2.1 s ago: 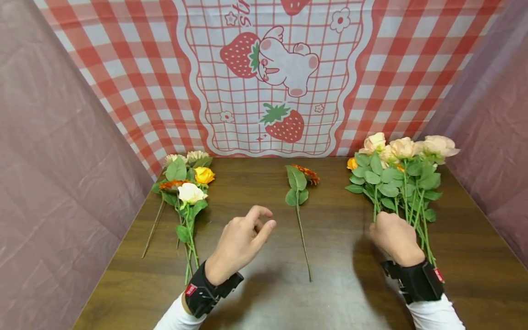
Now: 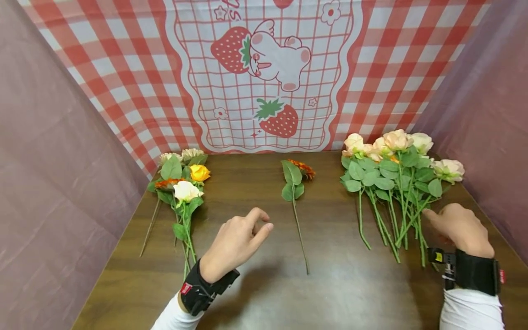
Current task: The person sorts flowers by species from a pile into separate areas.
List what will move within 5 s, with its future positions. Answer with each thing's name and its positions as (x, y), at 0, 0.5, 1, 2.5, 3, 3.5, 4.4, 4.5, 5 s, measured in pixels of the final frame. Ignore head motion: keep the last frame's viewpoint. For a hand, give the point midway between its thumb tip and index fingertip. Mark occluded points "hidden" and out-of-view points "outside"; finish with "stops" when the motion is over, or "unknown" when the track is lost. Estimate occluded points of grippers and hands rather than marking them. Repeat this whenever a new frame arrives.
cream rose: (185, 218) (185, 218) (185, 218) (183, 220) (189, 201) (274, 195) (392, 184) stops
pale pink rose: (427, 198) hidden hidden (369, 183) stops
left hand: (275, 222) (255, 226) (230, 236) (196, 248) (206, 231) (283, 237) (192, 242) (190, 243) (186, 247)

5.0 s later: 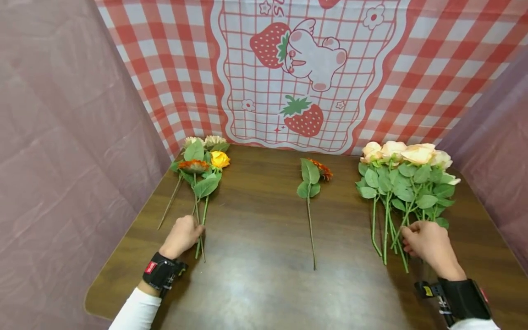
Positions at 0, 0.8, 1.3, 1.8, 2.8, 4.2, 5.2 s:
orange sunflower: (196, 196) (246, 167) (295, 184) (296, 190) (289, 201) stops
yellow rose: (209, 193) (209, 193) (209, 193) (209, 193) (204, 197) (277, 189) (440, 198)
left hand: (205, 230) (256, 218) (296, 232) (275, 229) (210, 221) (280, 236) (252, 235)
right hand: (404, 231) (302, 239) (291, 238) (293, 240) (295, 252) (276, 258) (431, 234)

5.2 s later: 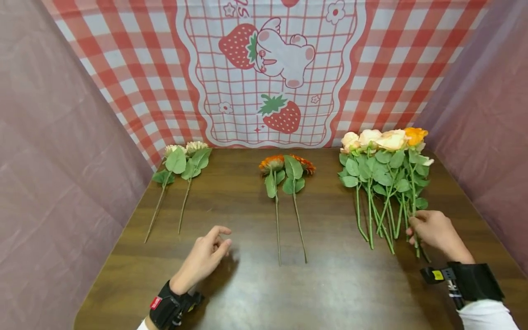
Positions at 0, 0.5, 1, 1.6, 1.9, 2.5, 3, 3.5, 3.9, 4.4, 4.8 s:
cream sunflower: (190, 179) (190, 179) (189, 178) (196, 176) (221, 164) (287, 180) (286, 191) stops
cream sunflower: (164, 187) (164, 187) (164, 187) (164, 187) (164, 187) (164, 187) (164, 187) (164, 187) (168, 184) (194, 165) (242, 178)
left hand: (236, 236) (219, 229) (186, 210) (204, 220) (231, 220) (276, 238) (231, 239) (176, 211) (162, 218) (198, 214) (242, 237)
right hand: (409, 217) (404, 225) (390, 231) (330, 236) (287, 234) (284, 225) (288, 227) (290, 233) (296, 240) (270, 247) (251, 228)

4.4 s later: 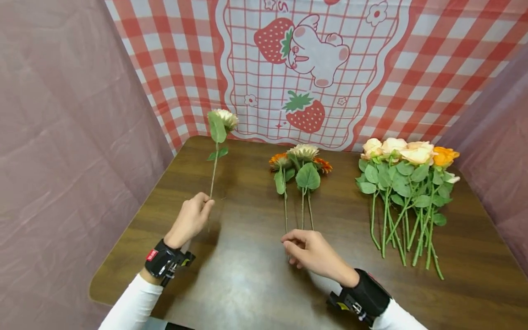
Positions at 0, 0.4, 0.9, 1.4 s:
cream sunflower: (217, 154) (264, 172) (274, 184) (257, 189)
left hand: (218, 203) (260, 230) (270, 259) (260, 265)
right hand: (287, 242) (271, 222) (273, 222) (262, 220)

